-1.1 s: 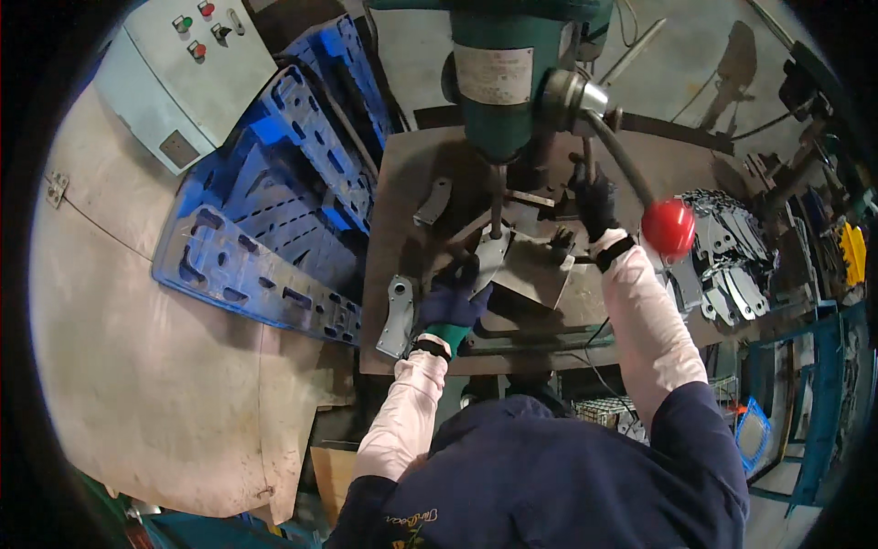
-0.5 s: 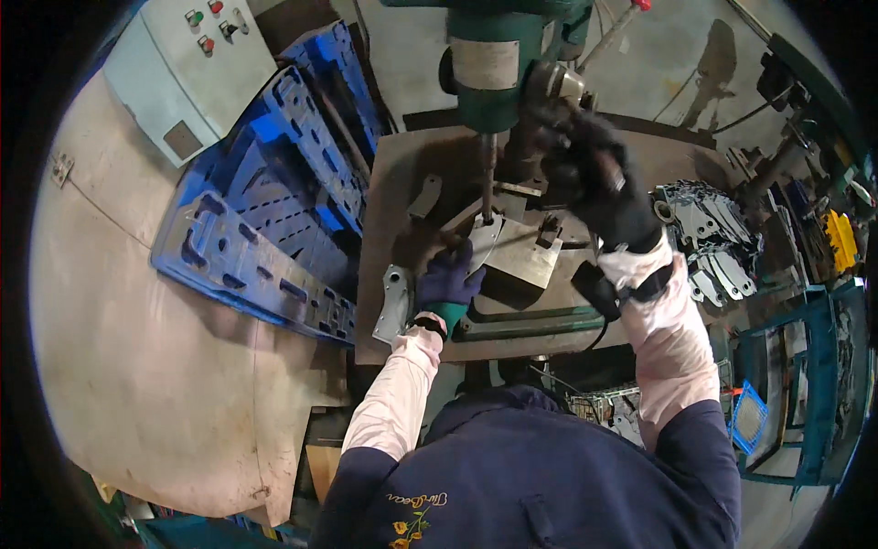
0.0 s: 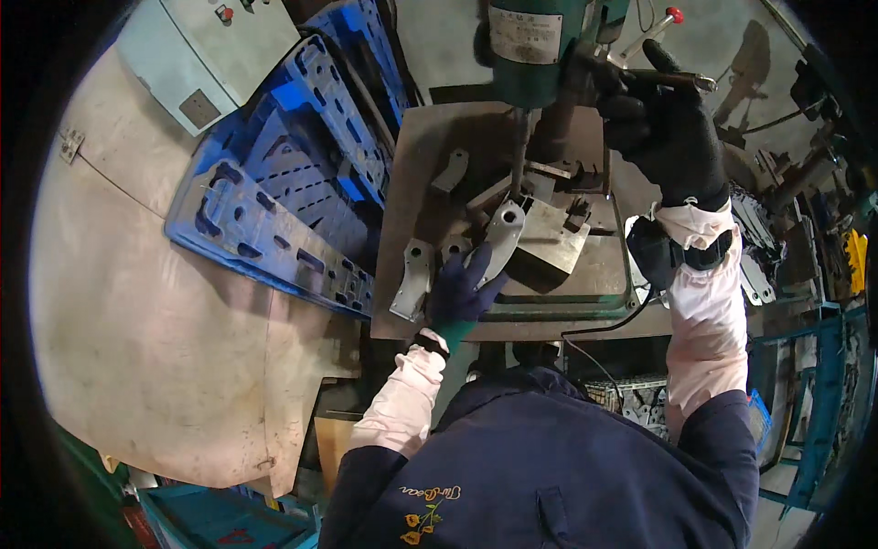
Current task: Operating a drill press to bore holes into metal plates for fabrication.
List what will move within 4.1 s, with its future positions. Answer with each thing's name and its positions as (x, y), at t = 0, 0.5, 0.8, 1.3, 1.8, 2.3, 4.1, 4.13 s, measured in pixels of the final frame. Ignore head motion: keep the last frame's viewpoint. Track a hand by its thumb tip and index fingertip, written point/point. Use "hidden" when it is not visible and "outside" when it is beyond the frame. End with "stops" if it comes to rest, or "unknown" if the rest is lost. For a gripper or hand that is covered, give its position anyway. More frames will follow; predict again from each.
curved metal plate with hole: (501, 242) (453, 280) (453, 280) (453, 280) (453, 280) (453, 280) hidden hidden
curved metal plate with hole: (413, 280) (406, 274) (415, 276) (412, 278) (413, 276) (414, 277) (507, 224) (507, 224)
left hand: (498, 285)/(486, 253) (418, 307)/(394, 283) (423, 304)/(397, 282) (423, 304)/(393, 285) (424, 302)/(391, 282) (419, 293)/(387, 282) (506, 253)/(493, 221) (506, 253)/(493, 221)
right hand: (649, 50)/(609, 68) (655, 55)/(615, 85) (658, 54)/(619, 78) (686, 218)/(673, 218) (640, 292)/(644, 273) (655, 255)/(654, 256) (643, 67)/(611, 79) (641, 63)/(609, 77)

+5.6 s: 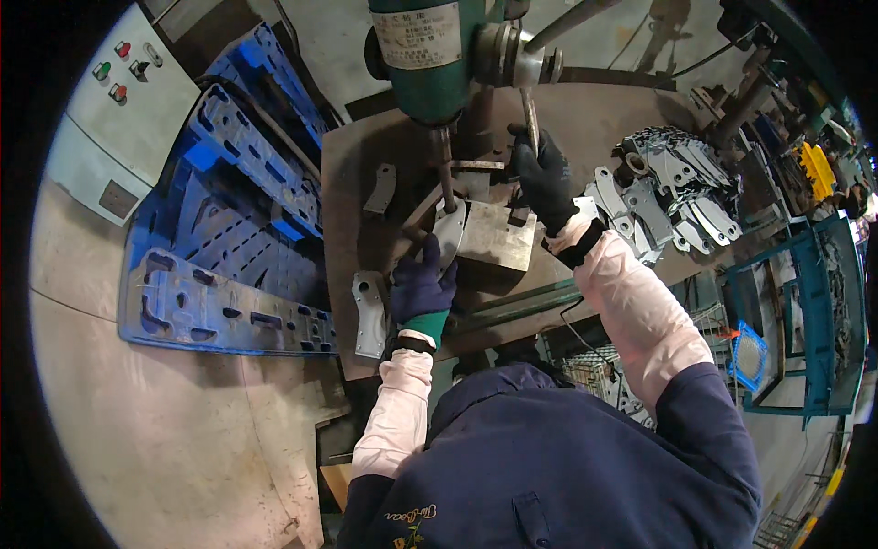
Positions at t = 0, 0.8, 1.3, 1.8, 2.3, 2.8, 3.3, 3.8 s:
three-spoke drill press feed handle: (524, 58) (525, 57) (542, 65) (526, 57) (529, 52) (520, 47) stops
curved metal plate with hole: (449, 233) (449, 234) (449, 236) (449, 234) (450, 234) (447, 278) (411, 298) (411, 294)
left hand: (453, 270)/(431, 238) (453, 269)/(431, 239) (453, 269)/(429, 237) (451, 269)/(432, 242) (453, 266)/(431, 233) (451, 320)/(431, 289) (430, 330)/(401, 310) (424, 327)/(391, 308)
right hand: (516, 144)/(512, 135) (524, 122)/(525, 113) (539, 83)/(539, 69) (517, 131)/(515, 125) (549, 105)/(504, 108) (585, 62)/(551, 89) (500, 300)/(483, 307) (459, 341)/(453, 343)

